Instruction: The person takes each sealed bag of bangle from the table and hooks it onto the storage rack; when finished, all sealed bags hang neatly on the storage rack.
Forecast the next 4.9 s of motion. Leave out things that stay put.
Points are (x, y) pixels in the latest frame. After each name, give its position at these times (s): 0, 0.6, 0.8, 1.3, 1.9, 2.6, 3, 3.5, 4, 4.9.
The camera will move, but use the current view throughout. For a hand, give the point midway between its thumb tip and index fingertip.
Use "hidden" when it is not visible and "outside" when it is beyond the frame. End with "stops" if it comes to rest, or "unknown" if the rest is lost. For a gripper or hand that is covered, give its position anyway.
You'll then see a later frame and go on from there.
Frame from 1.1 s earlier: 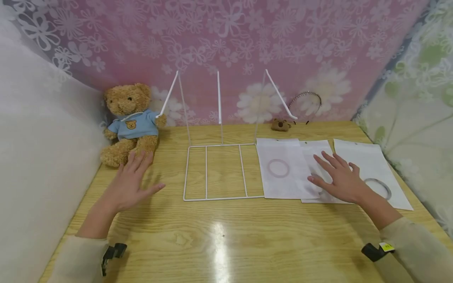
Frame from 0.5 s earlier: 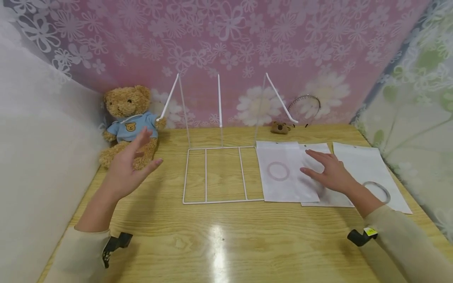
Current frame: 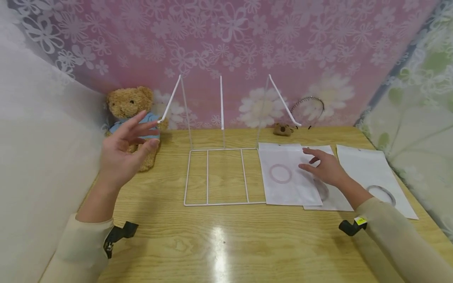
sealed bag with pink bangle: (289, 174) (289, 174) (289, 174) (289, 174) (288, 172) (290, 174) (294, 172) (302, 169) (300, 171) (277, 173)
left hand: (158, 126) (171, 121) (171, 122) (171, 124) stops
right hand: (305, 157) (304, 151) (303, 150) (303, 147) (304, 146) (311, 145) (325, 140) (344, 140) (343, 145) (329, 143)

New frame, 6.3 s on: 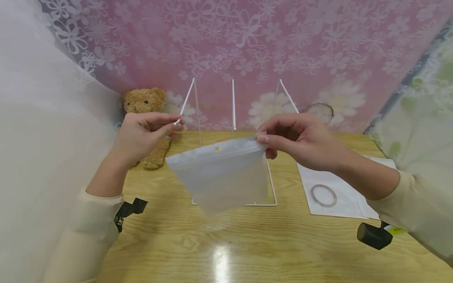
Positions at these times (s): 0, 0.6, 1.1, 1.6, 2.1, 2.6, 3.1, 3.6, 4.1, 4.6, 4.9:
sealed bag with pink bangle: (222, 174) (217, 166) (206, 160) (200, 152) (200, 146) (195, 146) (192, 145) (193, 143) (195, 139) (195, 133) (197, 127)
left hand: (185, 124) (173, 112) (160, 111) (166, 127) (180, 159) (187, 165) (194, 172) (197, 175) (195, 176) stops
right hand: (265, 142) (253, 137) (241, 130) (230, 121) (223, 115) (219, 116) (216, 117) (216, 112) (219, 109) (219, 102) (220, 96)

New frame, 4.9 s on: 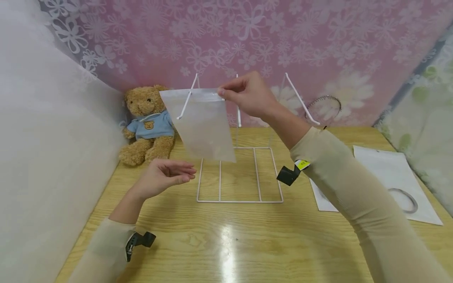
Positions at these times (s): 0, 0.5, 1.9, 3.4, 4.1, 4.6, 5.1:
sealed bag with pink bangle: (200, 124) (203, 116) (208, 108) stops
left hand: (197, 173) (202, 180) (213, 193) stops
right hand: (223, 92) (223, 84) (226, 73) (234, 86) (266, 119) (289, 145) (305, 156)

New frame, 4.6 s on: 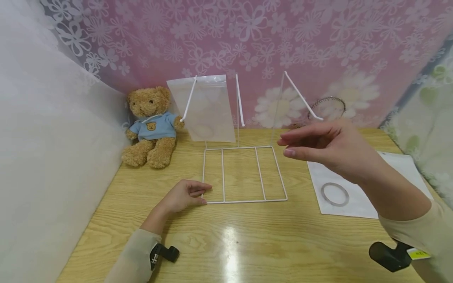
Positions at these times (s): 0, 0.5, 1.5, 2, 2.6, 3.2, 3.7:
right hand: (288, 147) (305, 158) (332, 153) (337, 150) (343, 152) (351, 152) (351, 155)

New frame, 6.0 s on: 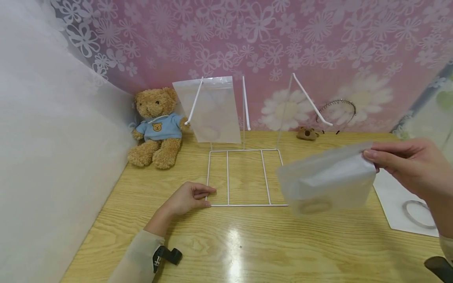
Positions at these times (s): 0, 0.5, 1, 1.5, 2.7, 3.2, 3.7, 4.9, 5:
sealed bag with brownish bangle: (328, 180) (307, 179) (281, 172) (268, 171) (266, 163) (272, 160) (272, 149) (260, 117) (259, 116)
right hand: (373, 153) (353, 149) (325, 140) (307, 137) (299, 134) (296, 123) (290, 110) (281, 88) (280, 86)

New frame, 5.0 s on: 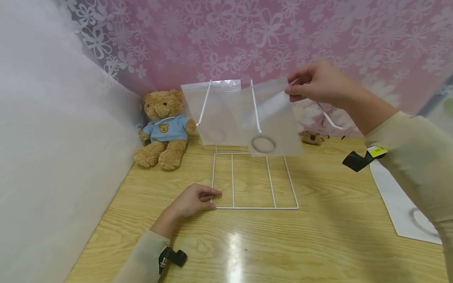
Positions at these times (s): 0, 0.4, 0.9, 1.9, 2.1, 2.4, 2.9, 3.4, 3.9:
sealed bag with brownish bangle: (268, 119) (260, 116) (253, 114) stops
right hand: (288, 90) (286, 89) (286, 90) (306, 95) (311, 99) (318, 104) (351, 111) (366, 143) (380, 162)

